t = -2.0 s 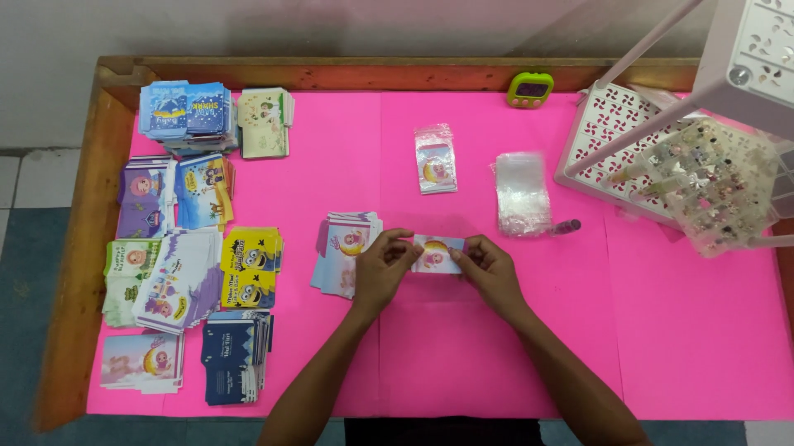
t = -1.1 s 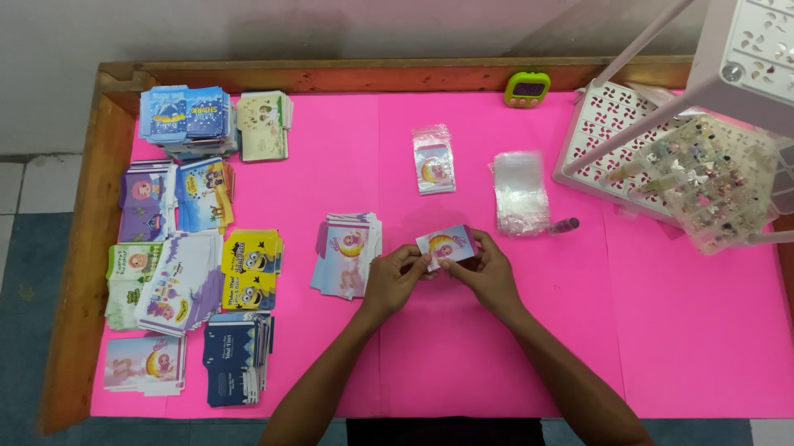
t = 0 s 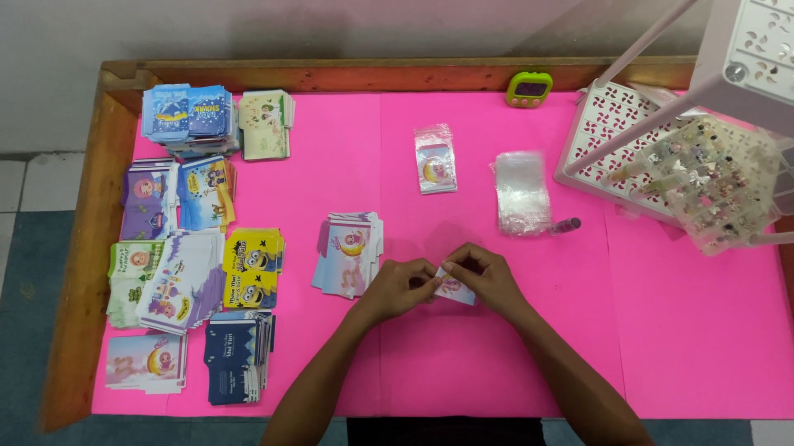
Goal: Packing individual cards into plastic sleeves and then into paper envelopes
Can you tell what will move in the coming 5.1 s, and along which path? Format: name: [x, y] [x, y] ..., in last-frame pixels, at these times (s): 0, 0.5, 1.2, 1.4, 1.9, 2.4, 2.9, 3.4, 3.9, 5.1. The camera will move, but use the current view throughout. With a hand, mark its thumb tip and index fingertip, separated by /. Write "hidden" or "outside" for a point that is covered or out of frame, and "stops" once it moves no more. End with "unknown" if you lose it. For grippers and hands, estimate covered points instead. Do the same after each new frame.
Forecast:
folded moon-print paper envelope: [455, 287] [454, 287] [448, 294] [449, 293] [448, 295] [447, 293] [446, 292] [437, 289] [428, 252] [438, 256]
left hand: [439, 283]/[440, 283] [439, 286]/[438, 287] [437, 271]/[438, 274] [438, 274]/[435, 271] [433, 271]/[432, 272] [435, 271]/[436, 269] [437, 273]/[434, 269] [424, 263]/[427, 264] [399, 240]/[403, 239] [418, 251]/[415, 235]
right hand: [445, 267]/[442, 262] [446, 271]/[438, 269] [444, 277]/[436, 278] [446, 273]/[438, 277] [446, 273]/[439, 280] [446, 271]/[440, 277] [445, 272]/[440, 276] [445, 273]/[446, 282] [464, 252]/[458, 255] [455, 257]/[456, 250]

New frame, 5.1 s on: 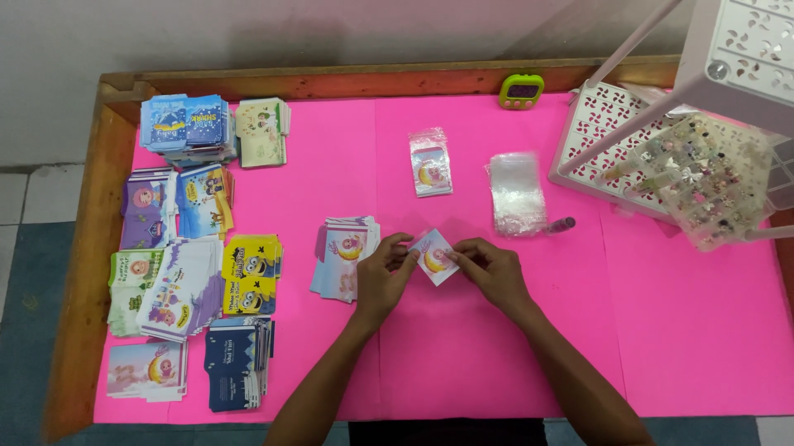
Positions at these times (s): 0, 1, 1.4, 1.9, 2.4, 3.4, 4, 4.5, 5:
clear plastic sleeve: hidden [515, 189] [410, 246] [386, 240] [405, 247] [408, 239] [416, 251] [421, 244] [425, 241]
left hand: [416, 252]/[412, 237] [441, 270]/[444, 256] [414, 254]/[397, 228] [392, 247]/[386, 225] [397, 249]/[394, 228] [401, 244]/[406, 229] [420, 255]/[409, 225] [416, 257]/[401, 227] [418, 249]/[412, 243]
right hand: [453, 257]/[453, 250] [479, 228]/[509, 207] [419, 292]/[416, 265] [456, 260]/[447, 243] [440, 272]/[439, 234] [444, 262]/[450, 248] [448, 259]/[455, 234] [447, 259]/[448, 244] [451, 257]/[453, 247]

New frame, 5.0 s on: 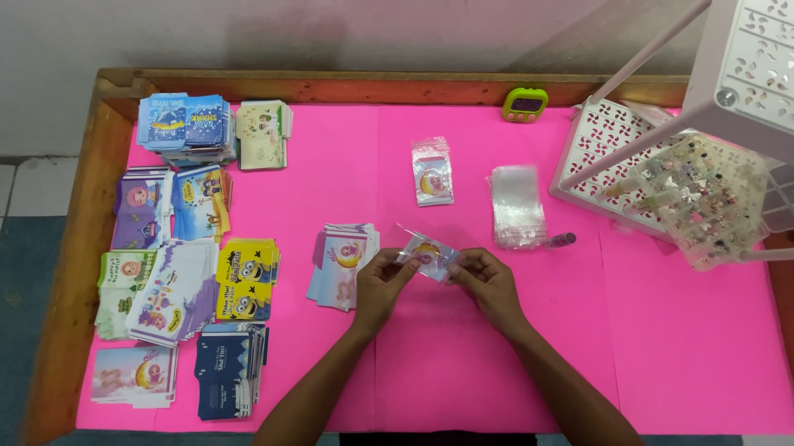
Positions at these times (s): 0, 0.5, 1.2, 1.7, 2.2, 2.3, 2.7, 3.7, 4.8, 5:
folded moon-print paper envelope: [428, 258] [427, 257] [433, 258] [435, 257] [435, 258] [435, 258] [429, 274] [442, 254] [429, 181] [428, 182]
clear plastic sleeve: [426, 253] [430, 257] [441, 260] [442, 259] [442, 262] [442, 262] [436, 274] [441, 246] [428, 173] [428, 174]
left hand: [419, 261]/[413, 254] [427, 273]/[419, 262] [420, 265]/[415, 259] [420, 264]/[414, 259] [423, 268]/[417, 267] [423, 268]/[417, 266] [417, 265]/[415, 250] [432, 271]/[428, 266] [434, 300]/[434, 283] [434, 298]/[432, 283]
right hand: [451, 270]/[453, 260] [452, 270]/[452, 257] [452, 273]/[455, 261] [450, 274]/[454, 263] [450, 273]/[458, 269] [449, 273]/[457, 270] [447, 282]/[453, 271] [442, 277]/[447, 262] [440, 203]/[453, 195] [441, 204]/[451, 197]

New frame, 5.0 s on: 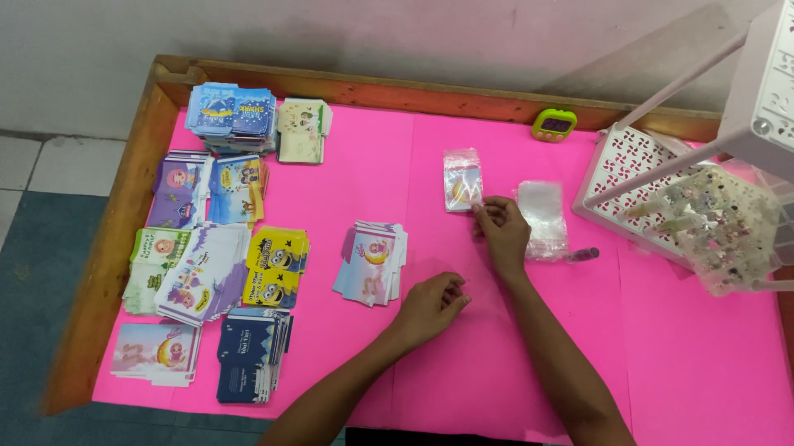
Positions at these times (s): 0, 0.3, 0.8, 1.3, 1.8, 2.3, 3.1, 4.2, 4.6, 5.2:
unfolded moon-print envelope with white back: [367, 266] [367, 266] [367, 266] [366, 258] [367, 259] [425, 273] [448, 282] stops
small purple glue stick: [583, 255] [583, 255] [583, 255] [583, 255] [583, 255] [583, 255] [583, 255] [498, 310] [492, 313] [487, 287]
left hand: [464, 298]/[462, 283] [463, 298]/[461, 284] [403, 249]/[395, 243] [391, 247]/[388, 248] [399, 247]/[392, 255] [411, 246]/[410, 247] [464, 294]/[458, 275] [453, 291]/[462, 276] stops
right hand: [476, 208]/[485, 203] [473, 207]/[483, 202] [476, 272]/[479, 266] [474, 276]/[474, 269] [474, 278]/[474, 271] [477, 277]/[475, 270] [520, 261]/[535, 251] [485, 301]/[495, 297] [475, 305]/[484, 300] [472, 282]/[482, 276]

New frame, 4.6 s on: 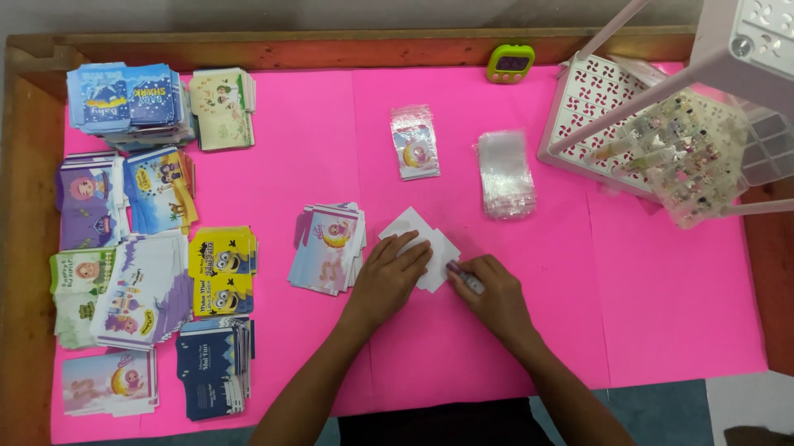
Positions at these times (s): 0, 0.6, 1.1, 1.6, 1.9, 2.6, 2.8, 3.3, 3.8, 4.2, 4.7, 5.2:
small purple glue stick: [468, 279] [459, 252] [464, 259] [469, 276] [455, 292] [459, 255] [448, 243] [447, 302] [450, 303] [451, 246] [446, 240] [447, 298]
left hand: [424, 267]/[431, 252] [423, 267]/[432, 252] [423, 267]/[430, 252] [423, 267]/[430, 253] [423, 266]/[415, 238] [423, 267]/[406, 239] [425, 267]/[414, 237] [427, 267]/[426, 248] [424, 268]/[425, 253] stops
right hand: [449, 276]/[457, 269] [443, 251]/[453, 244] [449, 259]/[459, 251] [452, 276]/[462, 269] [438, 288]/[448, 281] [442, 255]/[454, 250] [431, 241]/[443, 235] [433, 299]/[439, 294] [433, 298]/[439, 293] [435, 245]/[446, 240] [431, 239]/[442, 235] [434, 294]/[441, 290]

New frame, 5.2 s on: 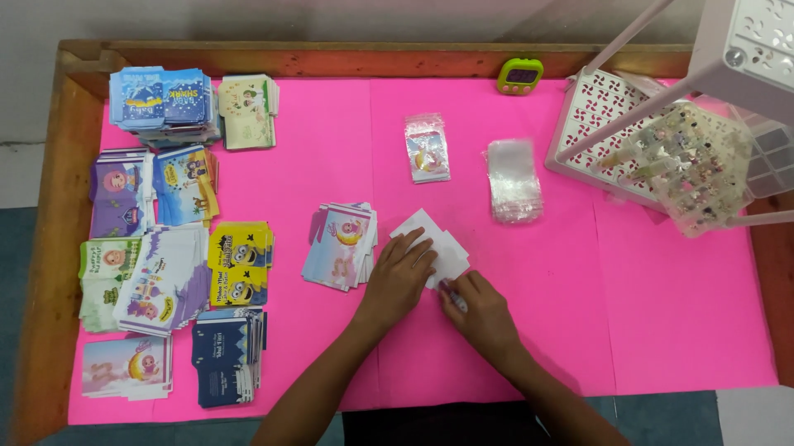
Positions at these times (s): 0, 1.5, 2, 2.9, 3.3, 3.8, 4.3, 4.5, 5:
small purple glue stick: [455, 297] [459, 244] [453, 306] [457, 247] [455, 242] [468, 290] [470, 290] [462, 298] [458, 292]
right hand: [442, 292]/[449, 289] [442, 245]/[454, 239] [436, 305]/[444, 300] [440, 243]/[453, 240] [441, 242]/[453, 237] [458, 284]/[468, 283] [456, 286]/[465, 284] [447, 296]/[455, 289] [445, 292]/[453, 283]

